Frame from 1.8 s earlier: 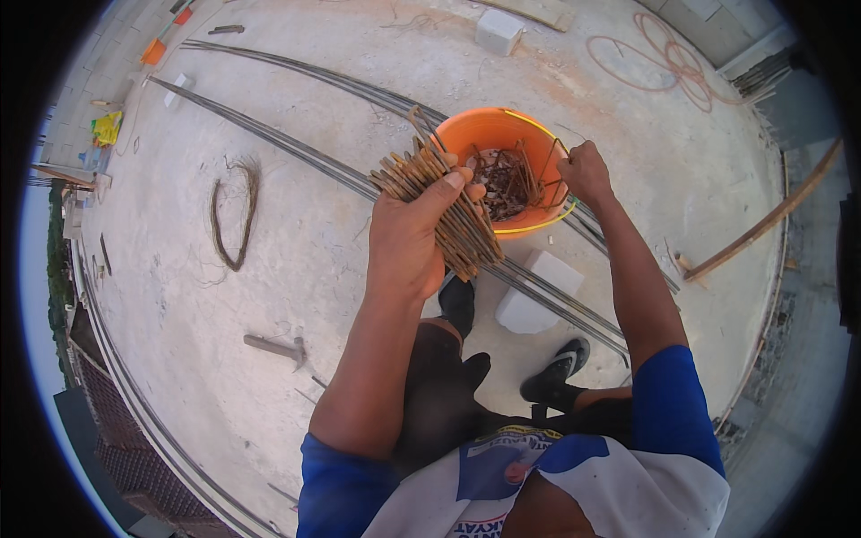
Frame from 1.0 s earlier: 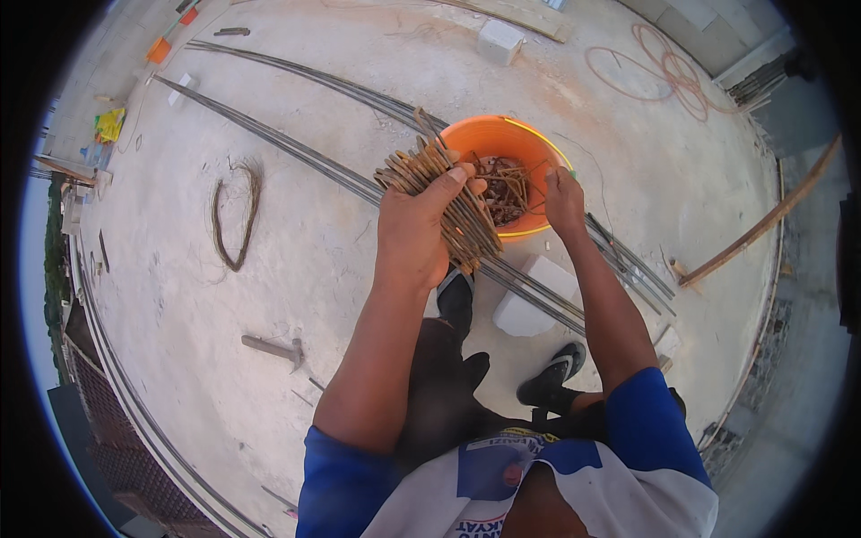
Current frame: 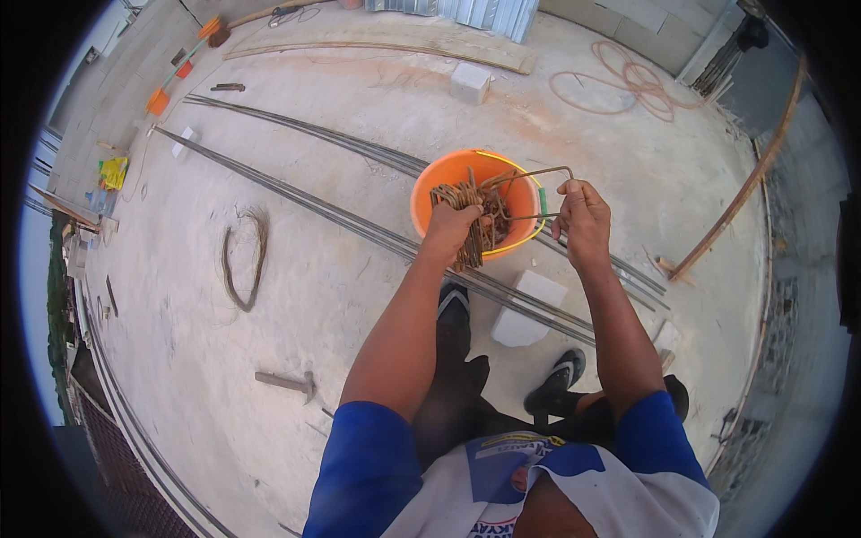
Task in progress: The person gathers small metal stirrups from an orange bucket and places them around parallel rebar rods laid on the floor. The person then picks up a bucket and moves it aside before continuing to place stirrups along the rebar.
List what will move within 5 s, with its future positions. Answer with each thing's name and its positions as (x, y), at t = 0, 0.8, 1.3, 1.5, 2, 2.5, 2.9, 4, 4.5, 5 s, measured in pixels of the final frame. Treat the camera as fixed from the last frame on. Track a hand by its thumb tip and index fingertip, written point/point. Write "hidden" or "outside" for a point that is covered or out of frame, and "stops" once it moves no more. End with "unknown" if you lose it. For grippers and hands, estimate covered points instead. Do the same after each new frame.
bundle of rusty metal stirrups: (460, 219) (477, 215) (474, 212) (453, 205) (454, 196) (445, 199) (434, 201) (454, 211) (461, 216) (464, 207)
rectangular metal stirrup: (534, 194) (552, 202) (574, 211) (570, 210) (588, 236) (500, 234) (507, 235) (550, 204) (557, 221) (576, 221)
left hand: (479, 204)/(481, 205) (499, 207)/(499, 206) (497, 209)/(494, 214) (477, 190)/(479, 194) (471, 191)/(472, 188) (460, 188)/(464, 188) (446, 180)/(450, 183) (491, 209)/(484, 209) (504, 216)/(501, 216) (498, 198)/(488, 200)
right hand: (573, 182)/(560, 193) (595, 184)/(581, 193) (603, 194)/(591, 199) (604, 199)/(592, 202) (581, 245)/(578, 247) (503, 241)/(516, 239) (517, 237)/(527, 242) (539, 224)/(544, 234) (543, 222)/(549, 232) (564, 215)/(573, 228)

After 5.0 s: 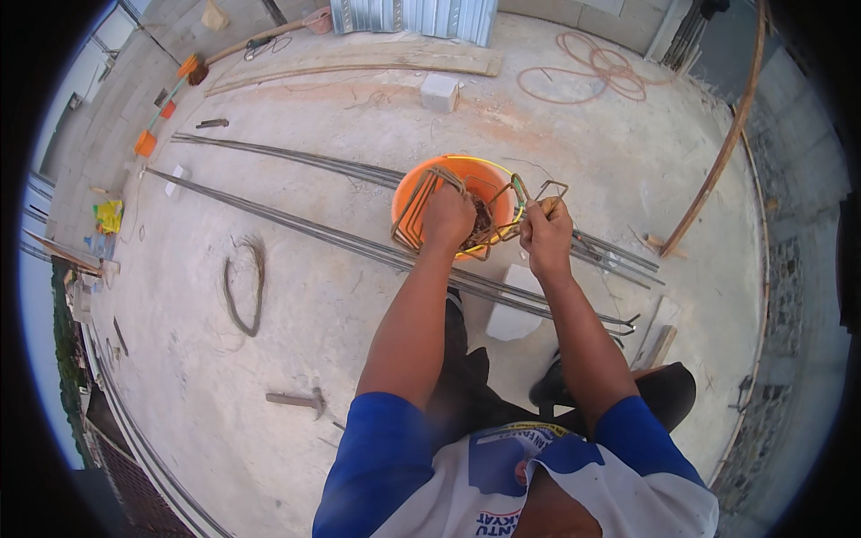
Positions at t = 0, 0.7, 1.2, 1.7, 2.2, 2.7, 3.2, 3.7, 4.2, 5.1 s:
bundle of rusty metal stirrups: (435, 210) (467, 196) (475, 203) (412, 198) (387, 217) (379, 221) (402, 221) (506, 253) (549, 280) (565, 306)
rectangular metal stirrup: (541, 206) (522, 214) (519, 224) (456, 192) (442, 170) (442, 196) (515, 178) (590, 240) (634, 264) (624, 288)
rectangular metal stirrup: hidden hidden hidden hidden hidden hidden (507, 238) (519, 222) hidden hidden
left hand: (466, 196)/(457, 200) (501, 197)/(493, 198) (493, 217)/(490, 211) (430, 186)/(431, 191) (384, 191)/(382, 185) (380, 194)/(379, 186) (411, 197)/(411, 184) (518, 241)/(527, 210) (555, 263)/(567, 242) (587, 286)/(589, 267)
right hand: (528, 202)/(539, 213) (523, 203)/(524, 208) (518, 201)/(515, 204) (473, 173)/(474, 181) (433, 178)/(439, 179) (446, 187)/(447, 194) (547, 158)/(539, 151) (630, 194)/(605, 181) (694, 242)/(675, 228) (669, 296)/(659, 273)

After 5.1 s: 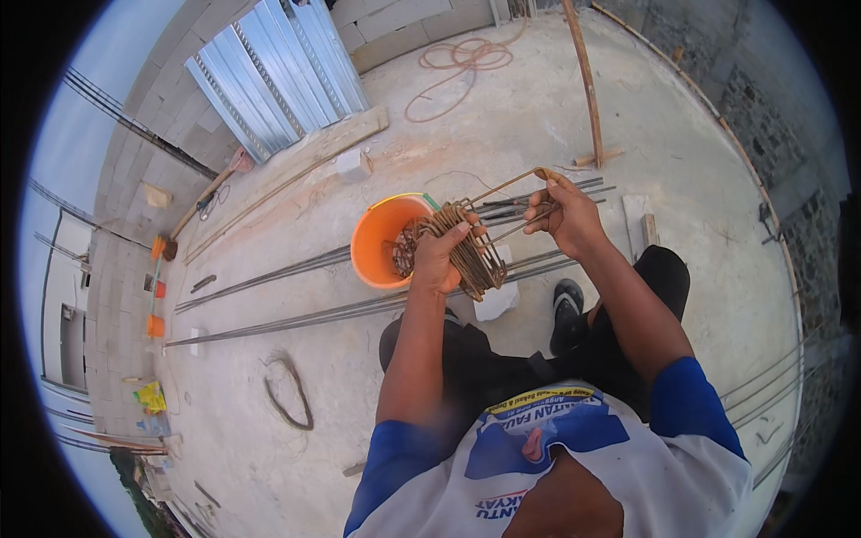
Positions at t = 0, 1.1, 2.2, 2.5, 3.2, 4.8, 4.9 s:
orange plastic bucket: (397, 241) (397, 241) (397, 241) (397, 241) (396, 240) (429, 177) (427, 173)
bundle of rusty metal stirrups: (464, 247) (481, 243) (511, 254) (519, 250) (524, 268) (519, 284) (523, 278)
rectangular metal stirrup: (511, 206) (507, 243) hidden hidden hidden hidden hidden
left hand: (466, 223)/(465, 210) (469, 211)/(475, 203) (514, 222)/(527, 218) (527, 220)/(541, 219) (385, 237)/(382, 244) (423, 215)/(424, 216) (430, 214)/(431, 215)
right hand: (552, 183)/(535, 174) (528, 266)/(528, 243) (518, 251)/(510, 253) (517, 259)/(515, 254) (521, 271)/(516, 270) (519, 290)/(516, 298) (524, 284)/(520, 292)

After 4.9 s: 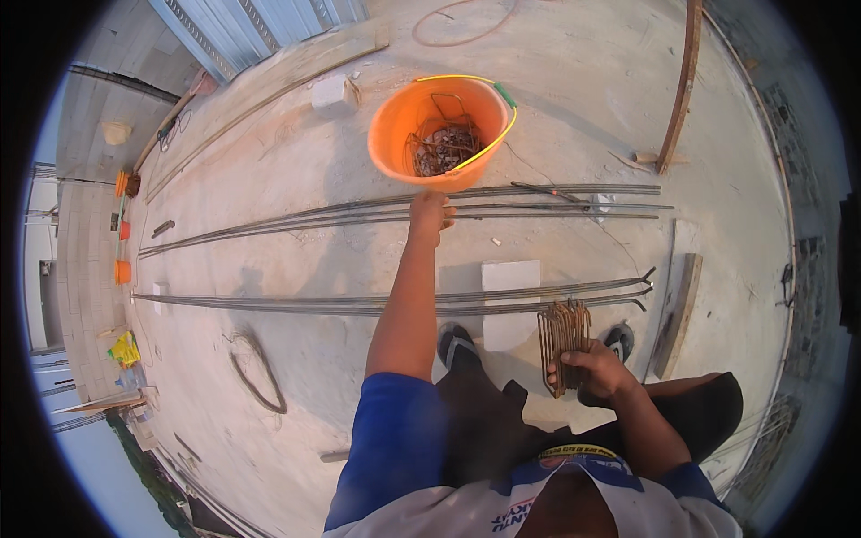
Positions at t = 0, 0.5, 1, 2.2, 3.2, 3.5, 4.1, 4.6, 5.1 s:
bundle of rusty metal stirrups: (565, 346) (697, 301) (670, 291) (648, 284) (597, 290) (565, 299) (546, 299) (546, 302) (476, 311)
long rebar rods with hooked ends: (408, 304) (408, 304) (408, 304) (450, 299) (414, 300) (414, 300) (413, 303) (411, 303) (404, 309)
left hand: (439, 194)/(439, 191) (495, 187)/(490, 180) (583, 293)/(584, 268) (618, 294)/(620, 278) (551, 239)/(548, 231) (385, 228)/(385, 231) (382, 300)/(389, 294) (383, 303)/(391, 292) (380, 313)/(381, 293)
right hand: (565, 358)/(556, 362) (687, 288)/(678, 293) (666, 280)/(659, 284) (639, 286)/(630, 290) (584, 292)/(579, 295) (556, 299)/(550, 302) (561, 297)/(553, 302) (563, 299)/(554, 305) (499, 317)/(489, 321)

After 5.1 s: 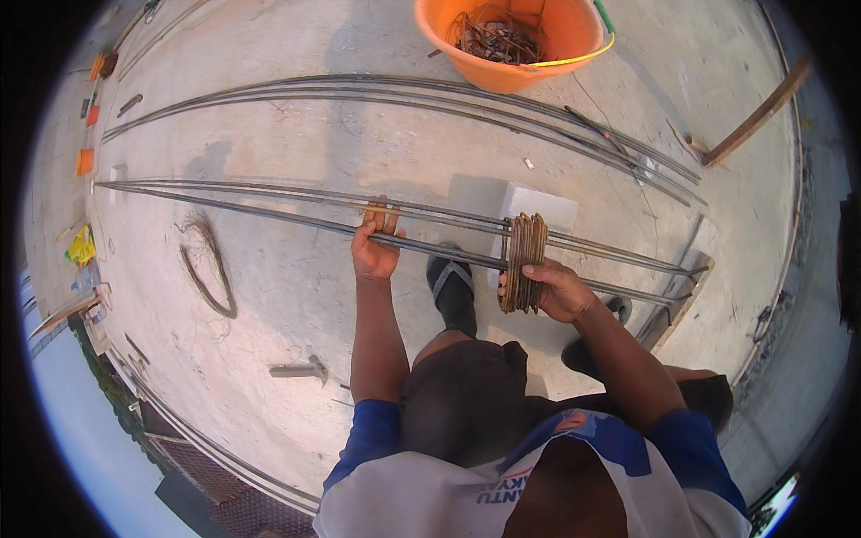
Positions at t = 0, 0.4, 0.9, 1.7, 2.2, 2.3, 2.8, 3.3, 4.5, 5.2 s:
orange plastic bucket: (510, 35) (510, 35) (510, 35) (510, 35) (510, 35) (510, 35) (510, 35) (554, 81) (555, 91) (560, 101)
bundle of rusty metal stirrups: (523, 262) (450, 225) (448, 229) (451, 222) (381, 214) (346, 211) (324, 210) stops
rectangular metal stirrup: (526, 8) (526, 8) (526, 8) (526, 8) (526, 8) (526, 8) (526, 8) (526, 8) (649, 119) (588, 160)
left hand: (370, 225)/(373, 198) (381, 230)/(384, 198) (387, 235)/(387, 209) (488, 254)/(478, 215) (392, 224)/(385, 195) (358, 220)/(347, 191) (453, 72)/(423, 79) (505, 128)/(508, 115) (503, 140)/(506, 124) (509, 155)/(509, 140)
right hand: (530, 267)/(512, 267) (449, 224)/(437, 229) (449, 226)/(437, 227) (487, 286)/(495, 230) unknown

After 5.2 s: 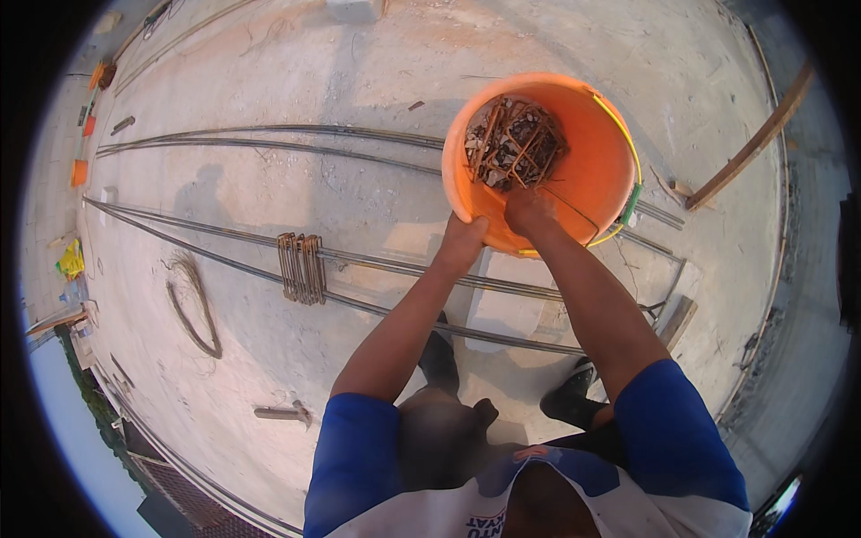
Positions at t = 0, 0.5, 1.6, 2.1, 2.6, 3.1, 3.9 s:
orange plastic bucket: (540, 163) (540, 160) (529, 109) stops
rectangular metal stirrup: (568, 218) (552, 186) (682, 211) (671, 194) (624, 224) (559, 231) (670, 322)
rectangular metal stirrup: hidden (551, 161) (652, 159) (715, 143) (639, 146) (569, 151) (684, 330)
rectangular metal stirrup: hidden hidden (556, 146) (589, 107) (549, 81) (499, 136) (498, 122)
left hand: (486, 220)/(487, 204) (485, 215)/(489, 196) (565, 175)/(560, 155) (542, 94)/(555, 117) (480, 122)/(503, 126) (509, 165)/(512, 150) (485, 144)/(460, 145)
right hand: (516, 206)/(517, 197) (559, 188)/(564, 185) (710, 188)/(698, 192) (760, 154)/(739, 176) (699, 178)/(682, 161) (617, 182)/(602, 169) (705, 339)/(705, 310)

